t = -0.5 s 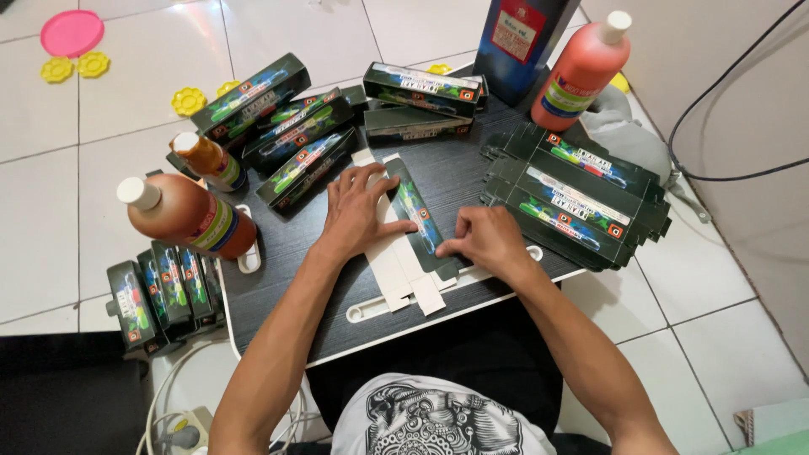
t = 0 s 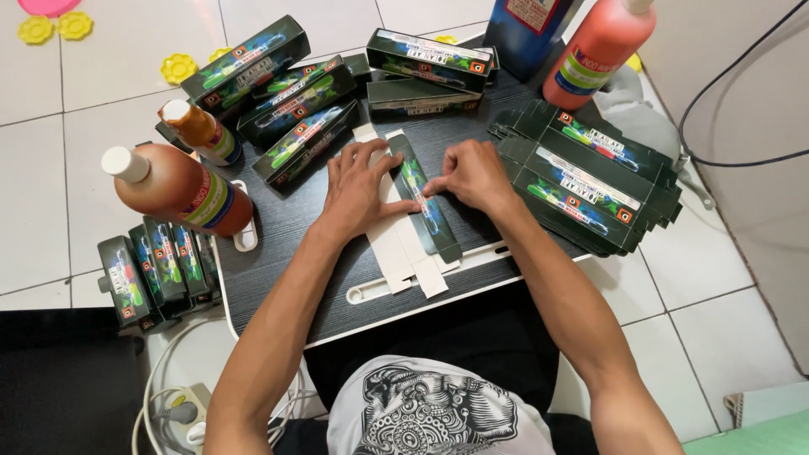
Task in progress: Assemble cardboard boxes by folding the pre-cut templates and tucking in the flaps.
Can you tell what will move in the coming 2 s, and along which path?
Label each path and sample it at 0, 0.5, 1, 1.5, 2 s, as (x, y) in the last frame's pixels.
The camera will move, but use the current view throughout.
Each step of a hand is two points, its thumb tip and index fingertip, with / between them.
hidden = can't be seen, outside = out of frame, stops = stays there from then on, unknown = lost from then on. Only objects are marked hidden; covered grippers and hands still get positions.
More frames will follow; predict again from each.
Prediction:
right hand: (423, 194)/(445, 183) (400, 145)/(428, 150) (415, 176)/(444, 179) (435, 216)/(469, 222) (446, 242)/(481, 249)

